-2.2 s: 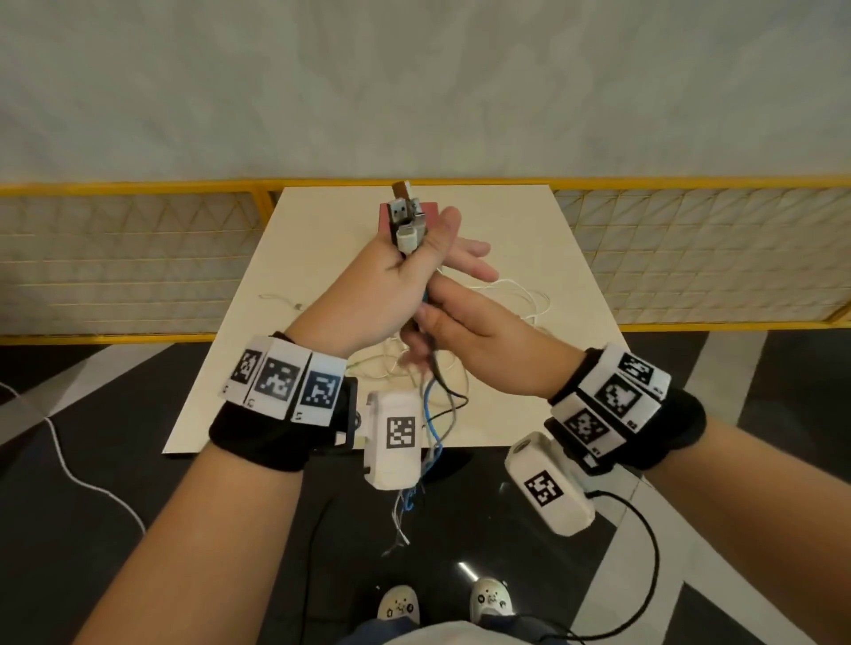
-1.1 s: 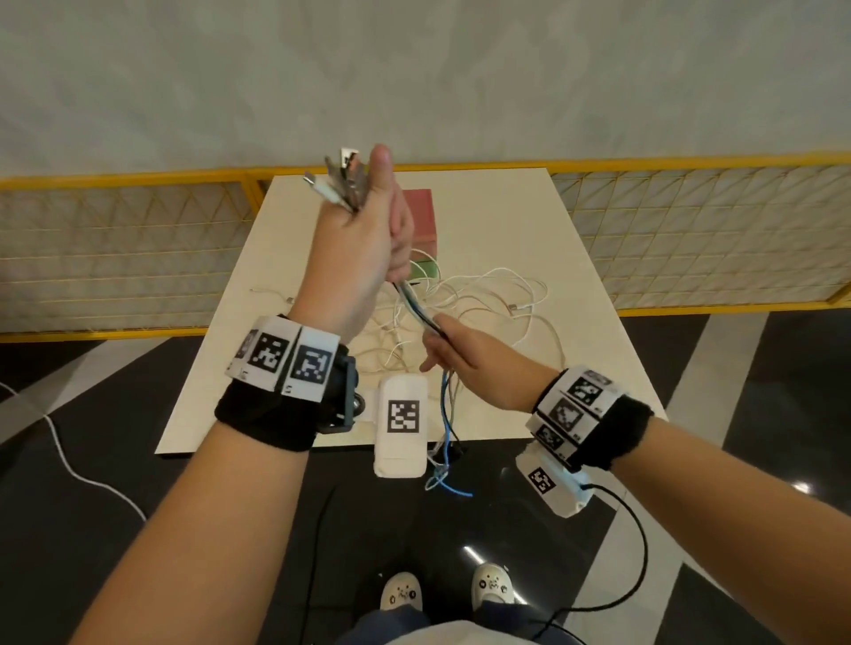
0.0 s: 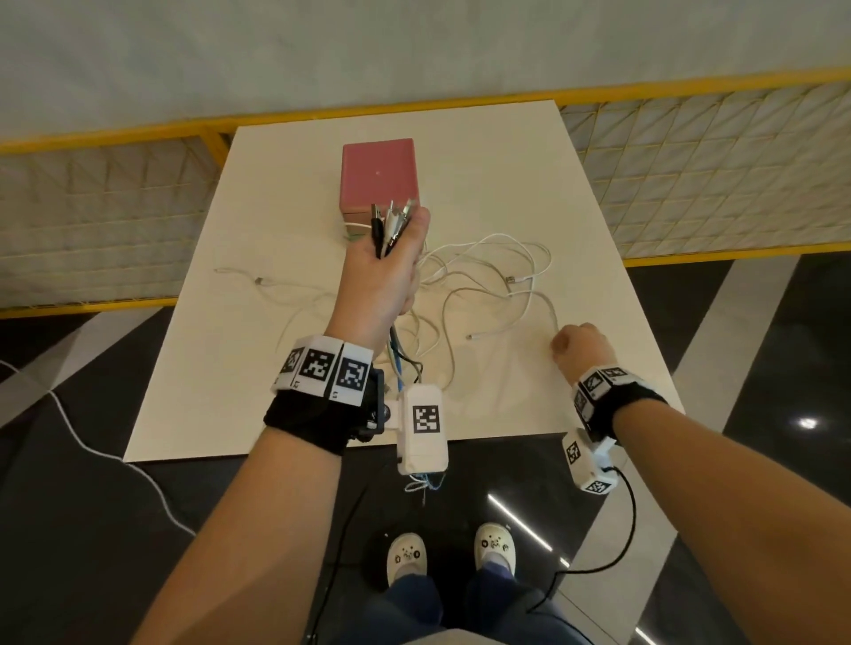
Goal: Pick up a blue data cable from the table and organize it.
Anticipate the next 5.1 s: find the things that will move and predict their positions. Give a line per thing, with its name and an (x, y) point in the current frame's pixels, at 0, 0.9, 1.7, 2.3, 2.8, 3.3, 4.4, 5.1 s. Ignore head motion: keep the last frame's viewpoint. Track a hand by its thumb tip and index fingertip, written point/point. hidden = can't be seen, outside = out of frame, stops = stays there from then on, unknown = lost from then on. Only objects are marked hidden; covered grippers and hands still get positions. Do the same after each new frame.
bundle of mixed data cables: (394, 332) (409, 316) (280, 306) (264, 294) (263, 299) (284, 285) (271, 306) (297, 341)
off-white data cable: (519, 294) (449, 294) (363, 209) (360, 155) (355, 125) (355, 113) (379, 118) (386, 416)
left hand: (423, 213)/(402, 257) (448, 194)/(478, 204) (303, 136)/(343, 163) (264, 158)/(288, 135) (257, 156)/(286, 167) (283, 154)/(302, 159) (283, 170)/(308, 185) (296, 165)/(385, 270)
right hand: (560, 343)/(562, 342) (481, 233)/(455, 257) (387, 206)/(394, 233) (389, 154)/(398, 181) (390, 129)/(396, 162) (370, 121)/(383, 155) (375, 67)/(356, 47) (362, 344)/(357, 314)

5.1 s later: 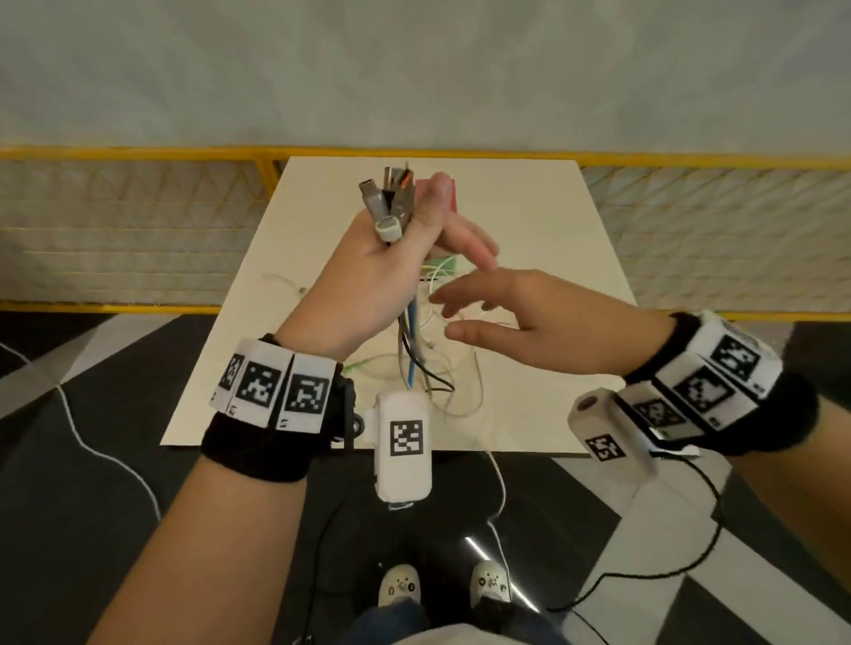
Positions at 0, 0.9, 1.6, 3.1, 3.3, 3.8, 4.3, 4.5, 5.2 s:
bundle of mixed data cables: (408, 313) (452, 305) (408, 298) (303, 301) (304, 295) (318, 334) (329, 325) (368, 330) (364, 283)
whitish data cable with green end: (379, 358) (379, 358) (379, 358) (379, 358) (379, 358) (375, 355) (414, 264) (410, 249) (412, 274)
left hand: (435, 177)/(485, 263) (448, 177)/(467, 242) (382, 114)/(384, 223) (196, 106)/(232, 185) (272, 163)/(280, 232) (314, 233)/(313, 281) (298, 222)/(344, 229) (355, 222)/(390, 228) (305, 182)/(342, 210)
right hand: (449, 326)/(435, 306) (438, 298)/(425, 319) (442, 357)/(442, 371) (412, 458)/(405, 440) (433, 457)/(386, 413) (392, 368)/(387, 360) (423, 281)/(412, 278) (420, 268)/(415, 271) (438, 295)/(438, 315)

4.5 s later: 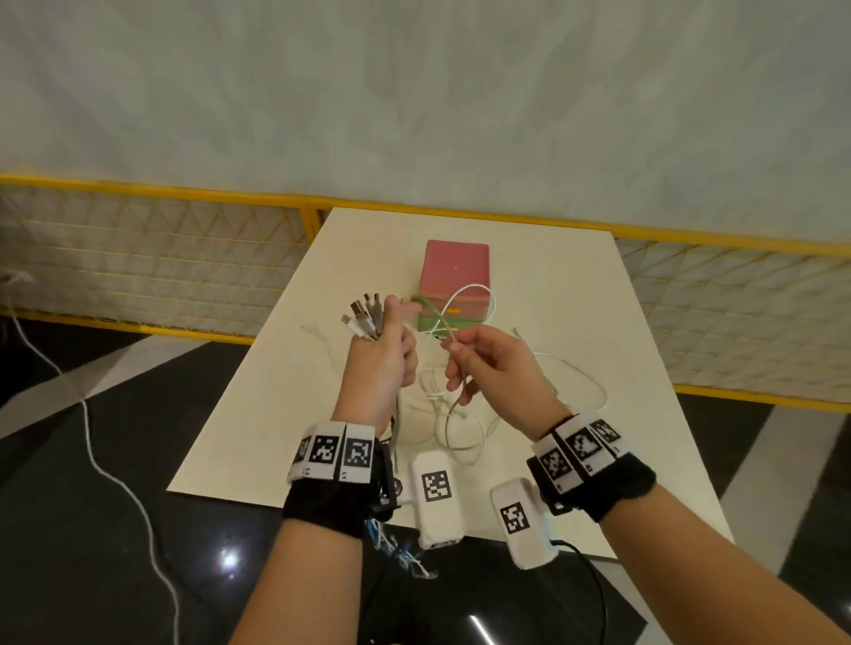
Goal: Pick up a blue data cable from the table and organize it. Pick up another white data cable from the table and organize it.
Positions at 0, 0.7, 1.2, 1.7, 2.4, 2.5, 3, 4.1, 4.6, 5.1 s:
bundle of mixed data cables: (392, 406) (396, 363) (337, 367) (432, 350) (389, 325) (423, 331) (350, 313) (421, 401) (460, 471) (469, 433)
whitish data cable with green end: (445, 332) (446, 361) (452, 344) (500, 294) (492, 251) (483, 261) (467, 265) (532, 410) (541, 638) hidden
left hand: (392, 296)/(426, 303) (349, 261)/(382, 291) (275, 228)/(338, 267) (460, 319)/(475, 333) (408, 263)/(415, 228) (447, 287)/(462, 246) (350, 205)/(371, 215) (476, 359)/(480, 356) (488, 357)/(552, 425) (446, 326)/(462, 418)
right hand: (452, 345)/(446, 346) (468, 375)/(466, 396) (532, 356)/(526, 364) (482, 295)/(482, 290) (497, 250)/(480, 246) (482, 258)/(466, 256) (532, 311)/(531, 332) (520, 404)/(485, 372) (454, 482)/(442, 458) (464, 437)/(459, 463)

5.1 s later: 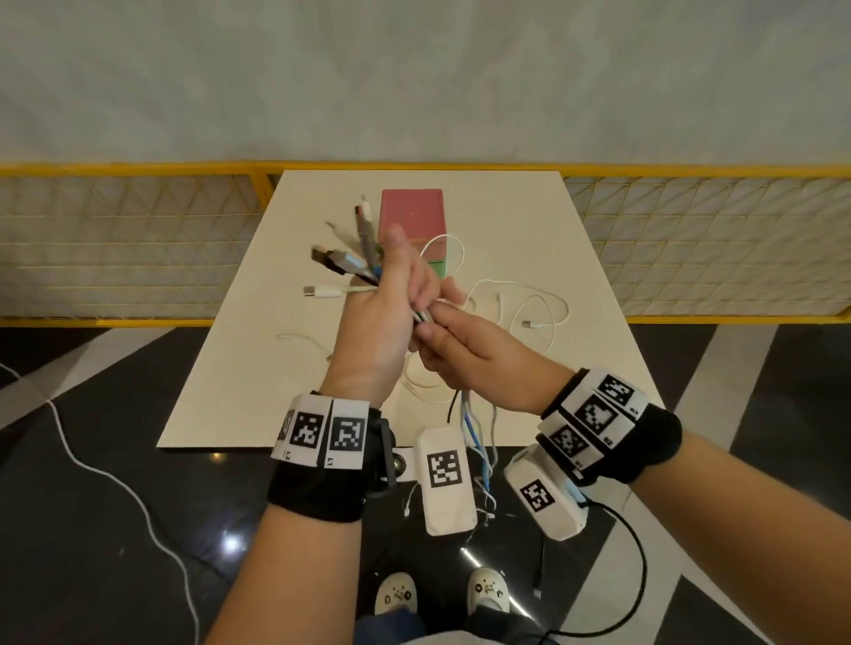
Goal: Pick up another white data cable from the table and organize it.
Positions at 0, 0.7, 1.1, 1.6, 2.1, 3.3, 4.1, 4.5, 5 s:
bundle of mixed data cables: (422, 317) (385, 333) (384, 357) (348, 345) (293, 360) (375, 289) (357, 290) (341, 299) (382, 282)
thick white data cable: hidden (422, 340) (422, 340) (422, 340) (363, 367) (400, 280) (404, 215) (408, 217) (407, 243)
looped white data cable: hidden (443, 294) (443, 294) (443, 294) (443, 294) hidden (444, 260) (453, 284) (446, 285)
left hand: (390, 222)/(411, 297) (304, 199)/(329, 268) (384, 235)/(377, 298) (322, 235)/(348, 247) (250, 276)/(273, 317) (340, 196)/(368, 199) (376, 184)/(407, 202) (330, 190)/(347, 198) (397, 252)/(410, 250)
right hand: (420, 326)/(417, 347) (447, 405)/(448, 404) (399, 388)/(387, 343) (362, 376)/(368, 382) (368, 393)/(360, 375) (411, 297)/(413, 320) (406, 217)/(401, 220) (442, 230)/(443, 254) (409, 240)/(409, 252)

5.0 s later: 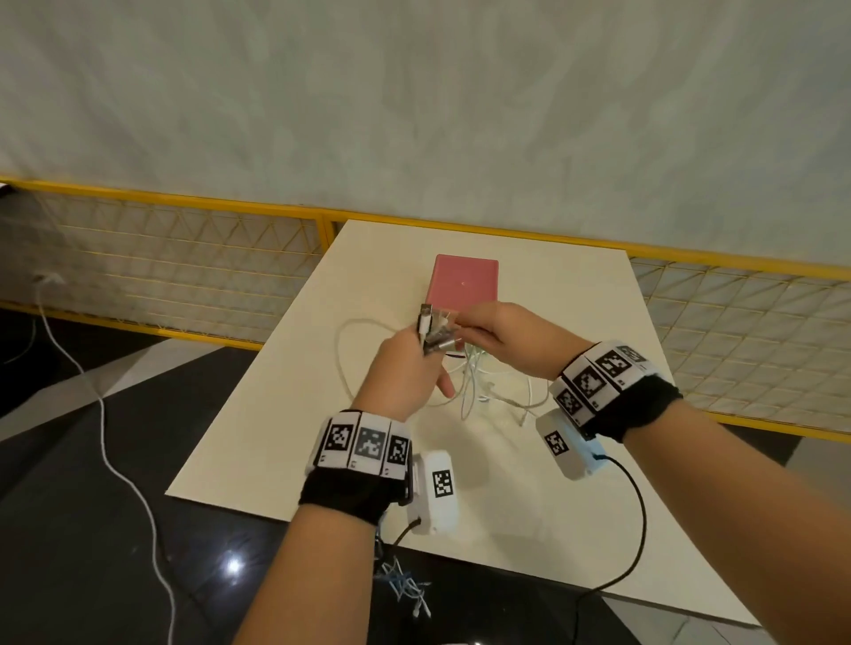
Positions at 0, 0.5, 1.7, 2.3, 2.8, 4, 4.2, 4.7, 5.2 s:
bundle of mixed data cables: (419, 372) (334, 386) (377, 365) (453, 399) (374, 487) (447, 515) (437, 495) (432, 470) (417, 503)
thick white data cable: (452, 332) (437, 283) (526, 272) (554, 396) (499, 371) hidden hidden hidden hidden
thin white data cable: hidden (563, 431) (610, 544) stops
looped white data cable: (489, 386) (494, 390) (498, 466) stops
left hand: (440, 342)/(455, 341) (331, 260)/(342, 262) (406, 318)/(413, 348) (520, 345)/(513, 384) (422, 359)/(437, 366) (492, 423)/(501, 510) (425, 379)/(425, 471) (393, 346)/(391, 442) (402, 350)/(462, 426)
right hand: (455, 331)/(453, 341) (513, 316)/(511, 334) (530, 254)/(495, 237) (506, 303)/(481, 264) (584, 415)/(530, 377) (441, 511)/(432, 535) (455, 521)/(459, 537) (483, 566)/(483, 560) (466, 576)/(478, 480)

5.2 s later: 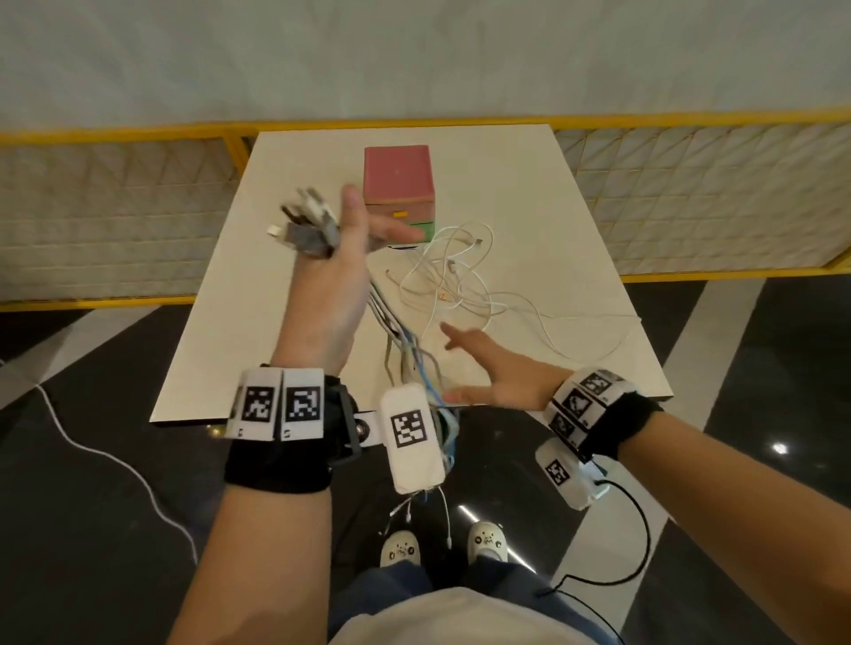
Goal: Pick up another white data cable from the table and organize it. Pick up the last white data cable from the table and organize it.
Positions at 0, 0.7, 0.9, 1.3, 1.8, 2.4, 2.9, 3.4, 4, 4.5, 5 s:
bundle of mixed data cables: (388, 319) (417, 279) (429, 273) (460, 252) (397, 263) (307, 293) (330, 320) (361, 300) (307, 239) (348, 256) (296, 269)
thin white data cable: (552, 319) (552, 319) (552, 319) (552, 319) (552, 319) (552, 319) (466, 288) (376, 145) (381, 132) (379, 62) (393, 80)
left hand: (346, 185)/(415, 244) (388, 190)/(404, 252) (381, 177)/(418, 247) (418, 168)/(390, 162) (382, 154)/(398, 235) (295, 175)/(278, 229) (315, 222)/(306, 266) (373, 207)/(383, 242) (216, 109)/(255, 154) (372, 148)/(395, 182) (264, 138)/(290, 151)
right hand: (444, 396)/(441, 329) (418, 290)/(416, 317) (429, 284)/(419, 309) (449, 237)/(443, 258) (401, 287)/(398, 292) (459, 350)/(426, 345) (427, 347)/(421, 343) (384, 233)/(374, 238) (434, 255)/(441, 274) (389, 156)/(391, 166) (448, 136)/(449, 157)

